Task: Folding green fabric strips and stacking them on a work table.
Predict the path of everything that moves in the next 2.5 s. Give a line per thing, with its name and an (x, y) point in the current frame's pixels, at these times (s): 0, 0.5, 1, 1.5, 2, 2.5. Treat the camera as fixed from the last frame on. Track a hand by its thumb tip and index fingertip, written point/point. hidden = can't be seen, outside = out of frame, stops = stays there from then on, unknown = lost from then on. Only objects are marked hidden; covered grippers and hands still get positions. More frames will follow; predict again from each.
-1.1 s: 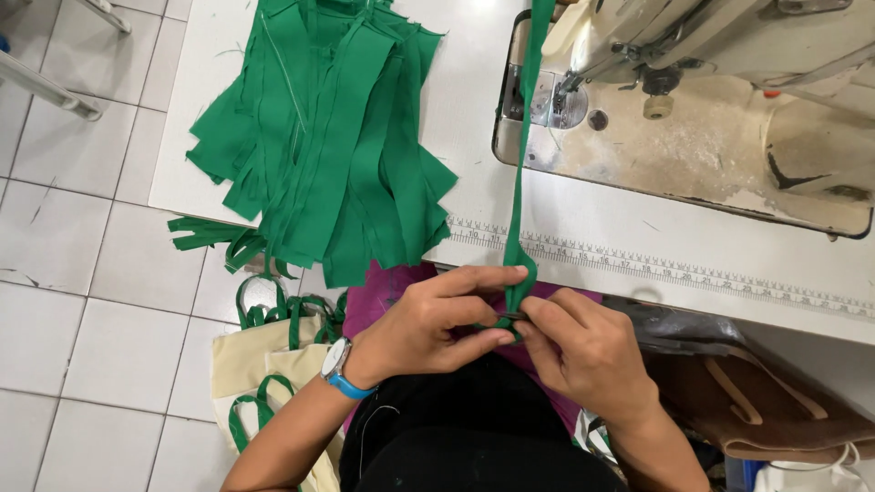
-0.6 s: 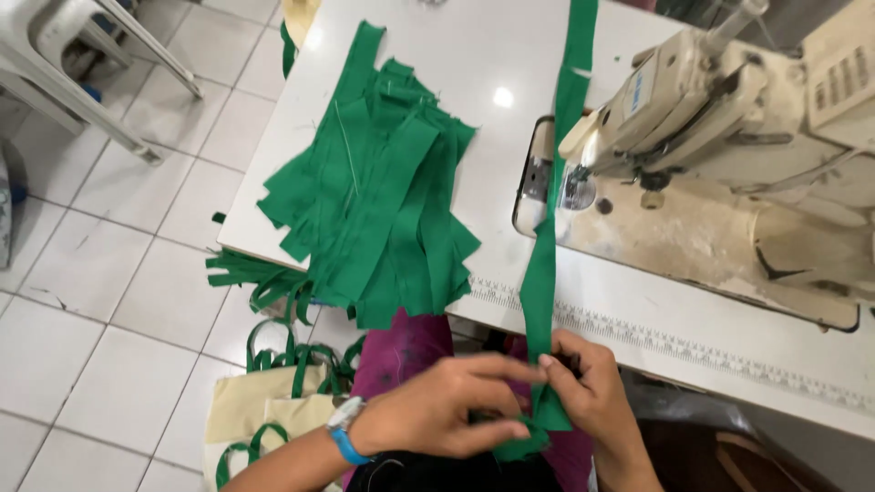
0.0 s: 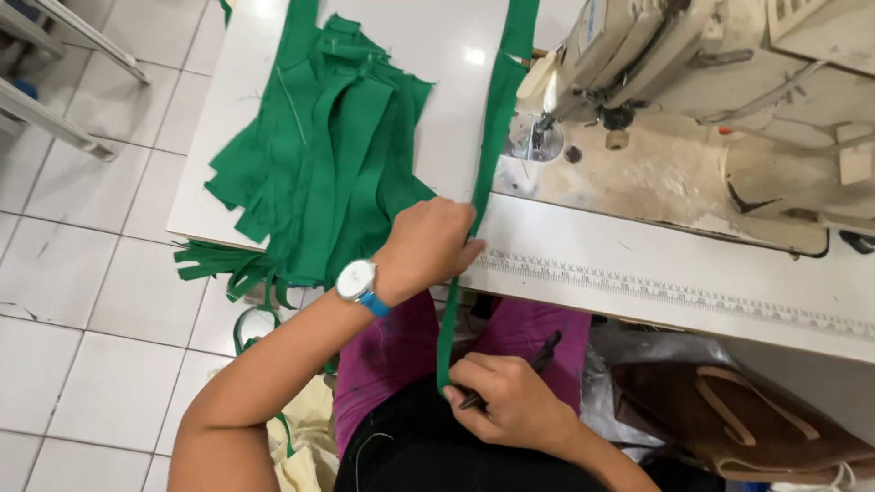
long chain of green fabric strips: (485, 171) (478, 207) (477, 204) (522, 233) (493, 178) (481, 192)
black thread snips: (513, 373) (526, 326) (515, 317) (545, 321) (524, 361) (523, 312)
short green fabric strip: hidden (486, 347) (471, 362) (446, 278) (349, 151) (349, 151)
left hand: (490, 248)/(452, 238) (468, 356)/(457, 356) (468, 365)/(462, 365) (430, 260)/(418, 264) (487, 260)/(451, 254) (458, 324)/(461, 320)
right hand: (452, 385)/(462, 388) (524, 330)/(523, 324) (513, 314)/(509, 309) (518, 308)/(550, 335) (457, 372)/(484, 381) (519, 318)/(515, 314)

